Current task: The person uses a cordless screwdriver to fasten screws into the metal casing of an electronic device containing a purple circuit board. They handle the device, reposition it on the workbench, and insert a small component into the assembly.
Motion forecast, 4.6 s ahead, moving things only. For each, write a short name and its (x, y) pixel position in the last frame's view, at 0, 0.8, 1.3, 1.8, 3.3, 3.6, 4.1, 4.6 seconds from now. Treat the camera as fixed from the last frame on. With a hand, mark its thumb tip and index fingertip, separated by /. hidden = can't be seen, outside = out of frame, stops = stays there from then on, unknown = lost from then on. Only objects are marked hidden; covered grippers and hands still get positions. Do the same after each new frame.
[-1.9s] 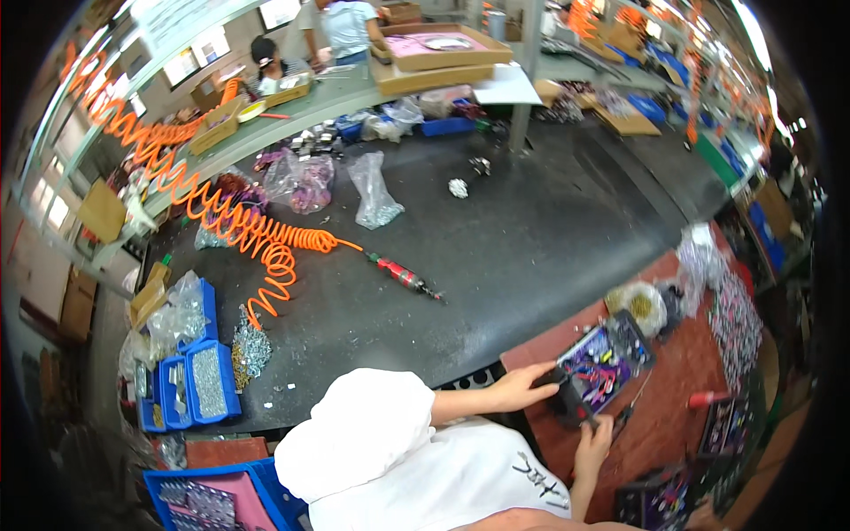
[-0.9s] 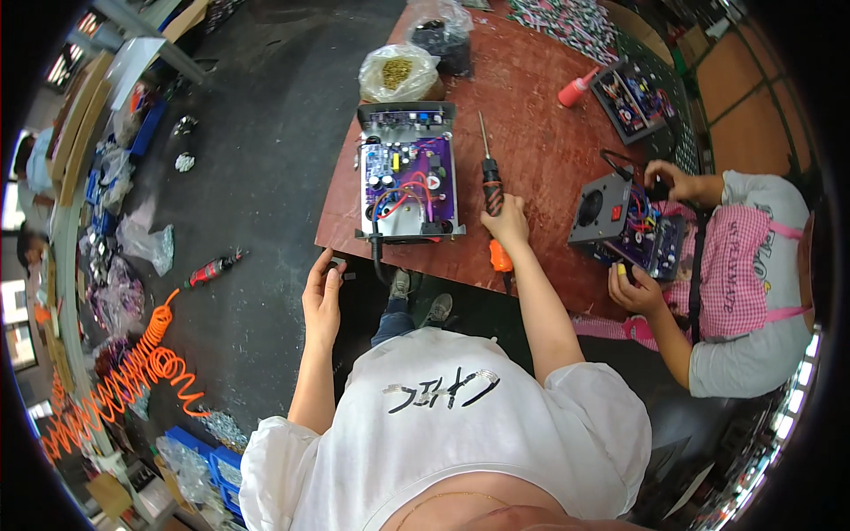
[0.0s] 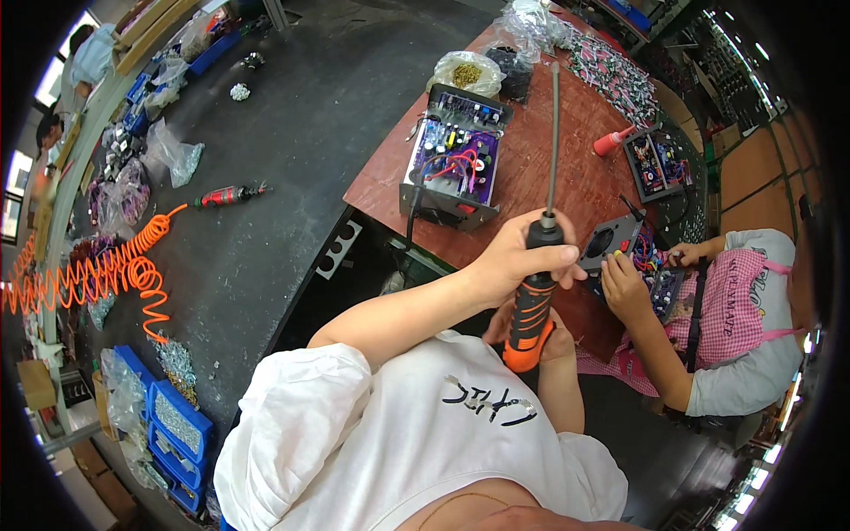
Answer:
orange and black electric screwdriver: (534, 295) (546, 260) (614, 346) (626, 400) (619, 300) (620, 325) (624, 358) (635, 394)
left hand: (571, 245)/(565, 242) (498, 140)/(514, 154) (583, 244)/(589, 270) (489, 264)/(503, 232) (524, 197)/(534, 195) (534, 249)/(539, 240) (547, 238)/(549, 238) (591, 222)/(588, 232)
right hand: (565, 340)/(504, 301) (516, 407)/(513, 367) (617, 380)/(657, 333) (624, 427)/(678, 418) (607, 281)/(634, 295) (604, 309)/(632, 324) (614, 338)/(642, 360) (641, 420)/(667, 436)

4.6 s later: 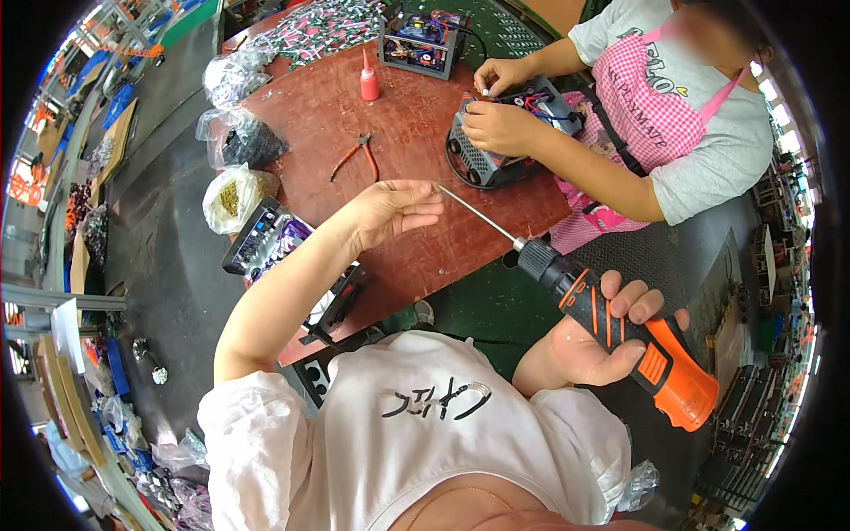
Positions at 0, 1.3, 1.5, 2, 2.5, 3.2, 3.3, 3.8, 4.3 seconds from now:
orange and black electric screwdriver: (611, 325) (615, 314) (620, 312) (602, 298) (584, 289) (585, 274) stops
left hand: (425, 185)/(435, 190) (421, 181)/(433, 186) (421, 181)/(433, 185) (407, 158)/(420, 171) (316, 238)/(310, 227) (323, 240)/(332, 230) (324, 242)/(333, 233) (325, 242)/(323, 237) (297, 173)/(297, 173)
right hand: (636, 355)/(688, 311) (645, 325)/(687, 294) (651, 317)/(687, 287) (632, 304)/(669, 275) (608, 286)/(642, 269) (610, 267)/(644, 251) (610, 270)/(644, 252) (607, 272)/(641, 254) (603, 272)/(641, 244)

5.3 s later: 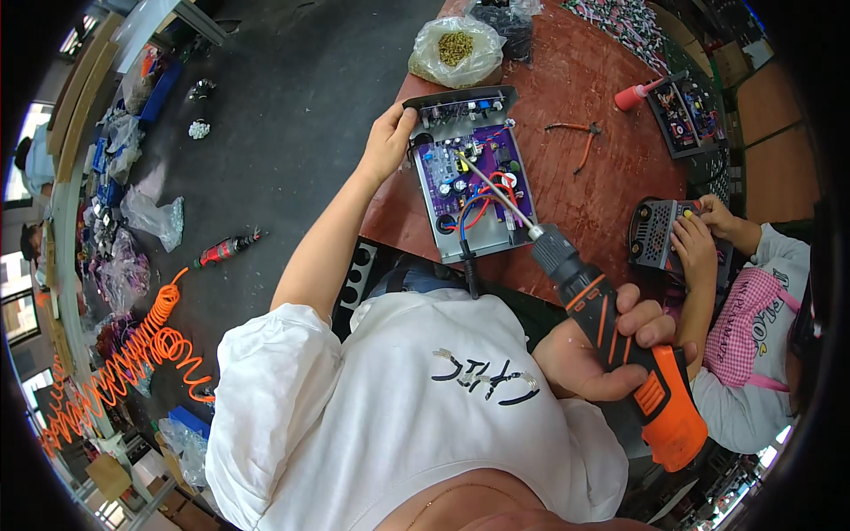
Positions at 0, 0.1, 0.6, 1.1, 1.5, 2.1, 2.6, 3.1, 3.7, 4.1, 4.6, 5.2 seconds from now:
open electronic device with purple circuit board: (469, 177) (467, 174) (488, 195) (490, 185) (517, 186) (533, 216) (531, 205) stops
orange and black electric screwdriver: (611, 332) (628, 348) (634, 352) (586, 456) (605, 454) (566, 334) (555, 318) (555, 317) (554, 310) (554, 306) (564, 307) (572, 315)
small screw: (462, 157) (484, 150) (478, 181) (521, 240) (558, 281) (459, 226) (460, 195) (466, 190) (461, 188) (457, 186) (467, 193) (474, 201)
left hand: (411, 109)/(421, 108) (402, 112)/(413, 120) (403, 153)/(415, 152) (474, 262)/(482, 248) (511, 263)/(509, 257) (478, 153)/(459, 150) (465, 151)/(464, 141) (472, 150)/(462, 143) (467, 149)/(458, 143) (464, 149)/(457, 143) (470, 152)/(461, 145) (483, 153)/(455, 146)
right hand: (632, 387)/(697, 346) (647, 393)/(702, 364) (656, 401)/(706, 352) (593, 505)/(646, 486) (613, 491)/(649, 472) (594, 340)/(601, 326) (585, 323)/(585, 311) (585, 323)/(583, 315) (583, 314)/(582, 306) (583, 309)/(579, 299) (596, 308)/(587, 302) (601, 315)/(608, 307)

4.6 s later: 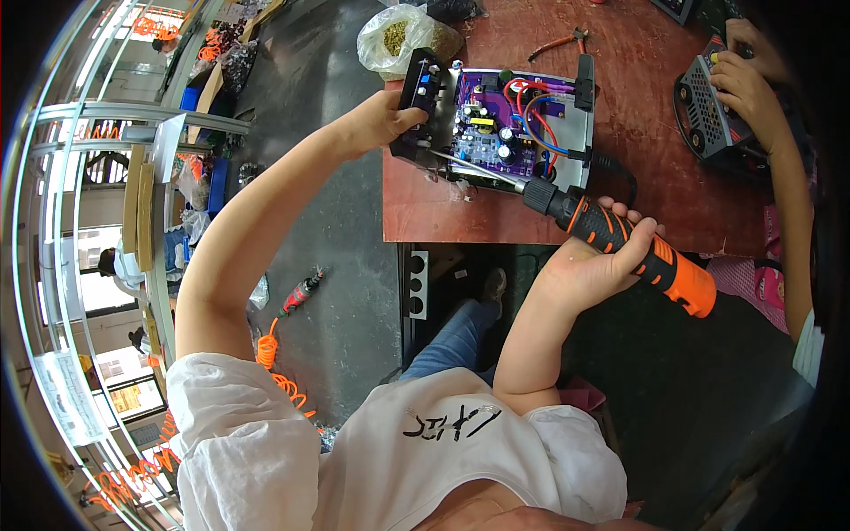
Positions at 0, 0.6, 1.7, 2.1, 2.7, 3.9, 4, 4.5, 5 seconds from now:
orange and black electric screwdriver: (615, 239) (620, 242) (621, 235) (620, 232) (635, 229) (638, 266) (636, 265) (636, 262) (602, 258)
small screw: (432, 151) (431, 152) (447, 149) (428, 147) (437, 145) (456, 195) (478, 204) (514, 195) (436, 175)
left hand: (433, 114)/(434, 115) (445, 109)/(432, 119) (450, 100)/(433, 119) (448, 98)/(431, 119) (452, 94)/(433, 128) (431, 173)/(416, 147) (437, 176)/(419, 153) (441, 151)/(426, 143) (428, 156)/(419, 155)
right hand: (654, 223)/(646, 222) (652, 224)/(670, 215) (650, 214)/(640, 220) (654, 217)/(674, 211) (663, 207)/(690, 212) (681, 252)/(666, 254) (672, 247)/(658, 250) (666, 244)/(652, 245) (645, 250)/(630, 248)

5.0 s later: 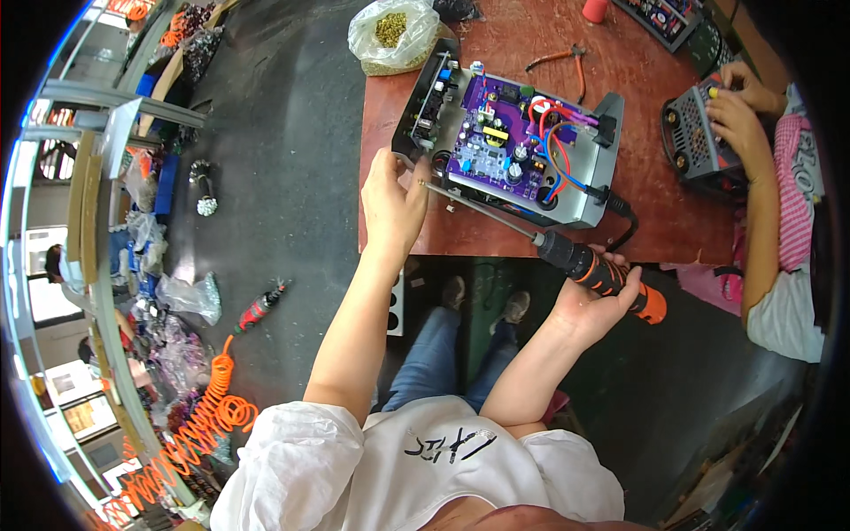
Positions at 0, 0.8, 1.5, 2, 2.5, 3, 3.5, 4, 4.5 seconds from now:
open electronic device with purple circuit board: (509, 143) (494, 139) (495, 141) (495, 142) (498, 140) (498, 143) (506, 140) (504, 137) (488, 121)
orange and black electric screwdriver: (598, 273) (586, 286) (583, 280) (590, 274) (590, 269) (599, 274) (613, 265) (591, 274) (545, 240)
small screw: (425, 183) (426, 157) (424, 153) hidden hidden hidden hidden hidden hidden
left hand: (422, 161)/(410, 160) (421, 167)/(411, 152) (433, 165)/(410, 146) (434, 163)/(414, 150) (433, 160)/(416, 156) (439, 153)/(417, 151) (417, 163)/(408, 147) (403, 105)/(420, 107) (367, 93)/(402, 103)
right hand: (639, 267)/(624, 265) (628, 302)/(624, 286) (623, 294)/(621, 279) (634, 287)/(624, 269) (634, 280)/(618, 261) (639, 279)/(638, 262) (662, 272)/(650, 250) (644, 293)/(625, 261) (575, 232)/(641, 220)

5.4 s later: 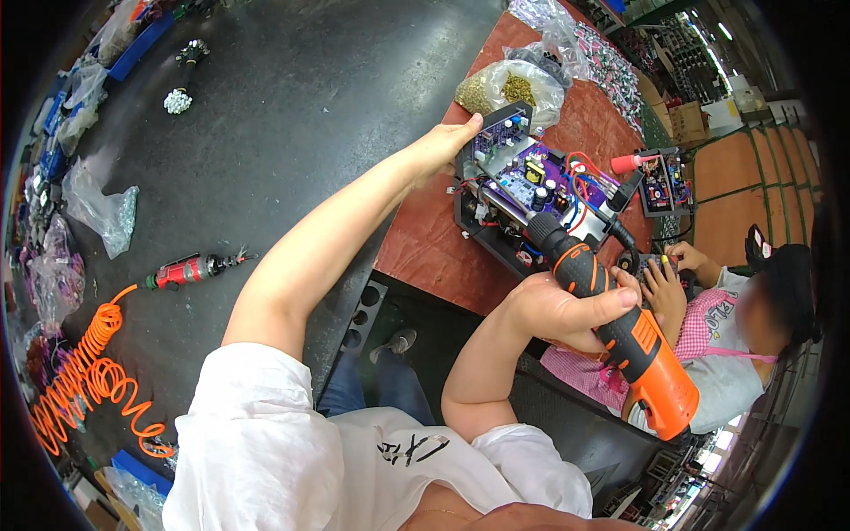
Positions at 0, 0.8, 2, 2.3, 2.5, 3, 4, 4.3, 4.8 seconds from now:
open electronic device with purple circuit board: (542, 190) (538, 176) (544, 214) (541, 249) (538, 241) (528, 233) (528, 233) (556, 238) (523, 220)
orange and black electric screwdriver: (604, 305) (595, 264) (631, 371) (653, 419) (657, 434) (646, 414) (640, 417) (643, 420) (635, 432)
left hand: (486, 116)/(490, 140) (471, 107)/(482, 131) (502, 127)/(500, 149) (537, 182)/(527, 178) (522, 175)/(509, 171) (435, 281)/(425, 268) (527, 327)/(521, 310) (584, 326)/(592, 313) (562, 279)/(553, 262)
right hand: (635, 291)/(631, 291) (631, 252)/(622, 246) (665, 391)/(681, 382) (681, 450)/(685, 424) (680, 458)/(684, 441) (663, 423)/(659, 413) (661, 426)/(657, 416) (660, 428)/(652, 416) (650, 440)/(648, 427)

